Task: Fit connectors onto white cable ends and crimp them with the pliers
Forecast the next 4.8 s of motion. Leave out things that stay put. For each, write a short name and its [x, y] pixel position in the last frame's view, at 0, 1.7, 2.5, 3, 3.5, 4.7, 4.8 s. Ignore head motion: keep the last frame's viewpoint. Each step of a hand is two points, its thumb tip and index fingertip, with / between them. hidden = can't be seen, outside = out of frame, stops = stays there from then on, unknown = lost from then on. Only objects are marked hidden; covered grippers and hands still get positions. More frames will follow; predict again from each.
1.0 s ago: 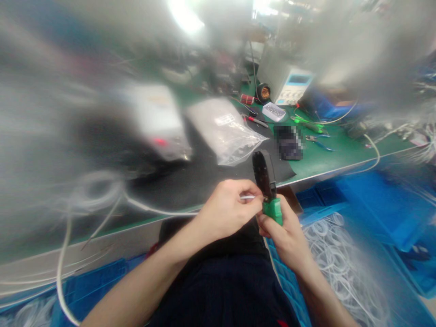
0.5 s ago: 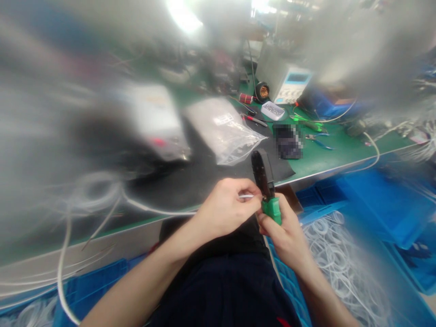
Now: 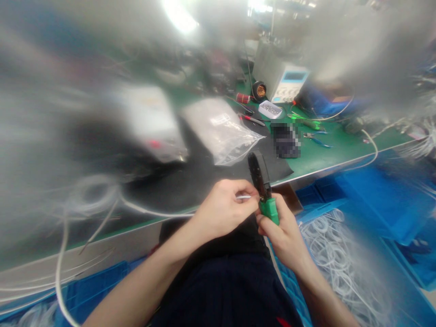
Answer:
green-handled crimping pliers: [265, 193] [314, 169] [285, 184] stops
coiled white cable: [106, 195] [90, 197] [73, 209] [65, 213] [66, 213] [54, 219] [54, 219]
small clear connector: hidden hidden hidden [202, 221] [198, 224] [194, 239] [193, 239]
left hand: [256, 200]/[260, 205] [203, 208]/[205, 213] [197, 218]/[200, 226] [194, 224]/[199, 234] [197, 225]/[202, 235] [190, 247]/[195, 249] [190, 248]/[196, 250]
right hand: [260, 215]/[259, 205] [301, 175]/[324, 162] [228, 181]/[230, 178] [204, 219]/[199, 217] [203, 224]/[193, 222] [206, 241]/[187, 245] [206, 240]/[185, 246]

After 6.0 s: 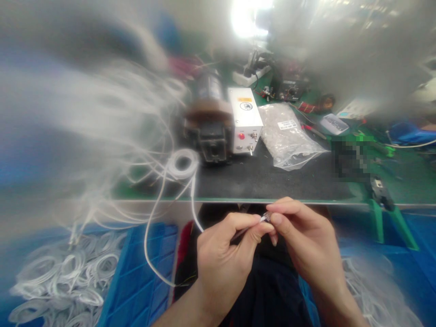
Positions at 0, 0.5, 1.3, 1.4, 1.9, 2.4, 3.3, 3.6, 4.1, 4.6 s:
coiled white cable: [185, 174] [179, 175] [175, 176] [174, 177] [173, 177] [173, 177] [173, 177] [175, 177] [179, 176] [179, 176]
small clear connector: [268, 217] [242, 204] [215, 202] [215, 203] [215, 207] [216, 205] [214, 206] [217, 200] [217, 169] [215, 165]
left hand: [264, 224]/[265, 225] [241, 214]/[234, 215] [211, 200]/[212, 197] [212, 202]/[215, 199] [214, 205]/[216, 201] [214, 203]/[216, 200] [212, 204]/[214, 202] [211, 202]/[213, 189] [219, 216]/[223, 214] [221, 215]/[219, 209]
right hand: [271, 218]/[269, 214] [235, 222]/[224, 227] [218, 220]/[218, 232] [217, 224]/[219, 236] [217, 226]/[220, 239] [218, 224]/[220, 237] [217, 225]/[221, 237] [219, 220]/[221, 230] [213, 184]/[214, 188] [214, 175]/[213, 181]

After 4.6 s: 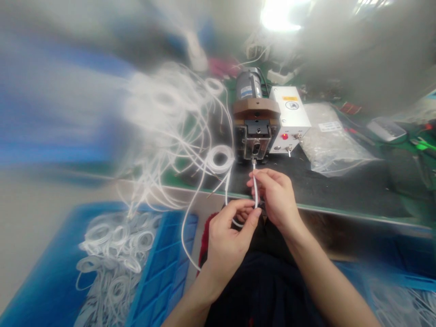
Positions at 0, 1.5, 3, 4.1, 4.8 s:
small clear connector: [254, 162] [253, 159] [275, 227] [272, 228] [266, 226]
left hand: [258, 211]/[256, 205] [256, 205]/[254, 199] [273, 227]/[279, 225] [271, 231]/[276, 225] [266, 227]/[271, 224]
right hand: [253, 171]/[251, 177] [252, 163]/[250, 168] [275, 231]/[277, 235] [276, 233]/[278, 239] [282, 240]/[280, 249]

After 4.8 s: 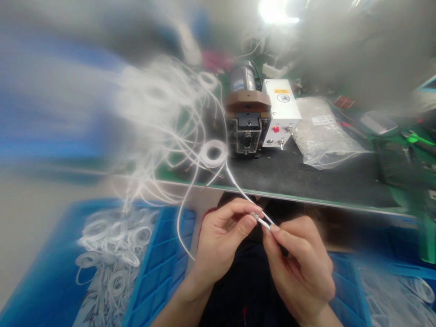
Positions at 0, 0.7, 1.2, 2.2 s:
small clear connector: [255, 215] [257, 221] [260, 228] [261, 225]
left hand: [255, 217]/[260, 213] [258, 220]/[263, 217] [261, 227]/[266, 223] [262, 224]/[268, 221]

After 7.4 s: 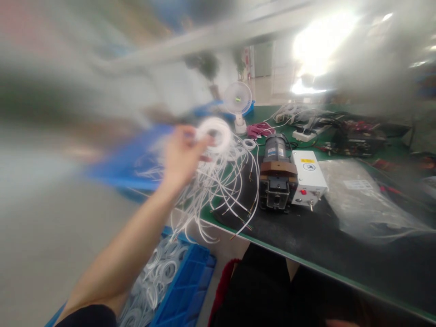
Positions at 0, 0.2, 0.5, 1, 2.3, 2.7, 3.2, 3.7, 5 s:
coiled white cable: [213, 136] [222, 135] [233, 152] [236, 188] [247, 199] [247, 202] stops
left hand: [209, 138]/[200, 132] [221, 140]/[216, 136] [235, 162]/[241, 160] unknown

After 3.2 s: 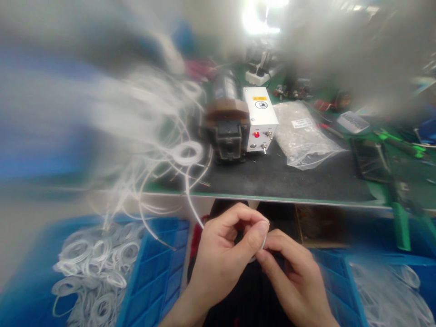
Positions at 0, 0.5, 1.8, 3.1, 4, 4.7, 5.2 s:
left hand: [263, 222]/[267, 230] [261, 219]/[261, 228] [265, 230]/[268, 228] [270, 238]/[276, 236] [272, 240]/[275, 238] [270, 233]/[274, 231] [272, 238]/[276, 236]
right hand: [258, 253]/[256, 260] [258, 248]/[256, 256] [280, 236]/[278, 236] [280, 228]/[277, 227] [281, 232]/[279, 229] [286, 237]/[277, 227] [284, 239]/[284, 241]

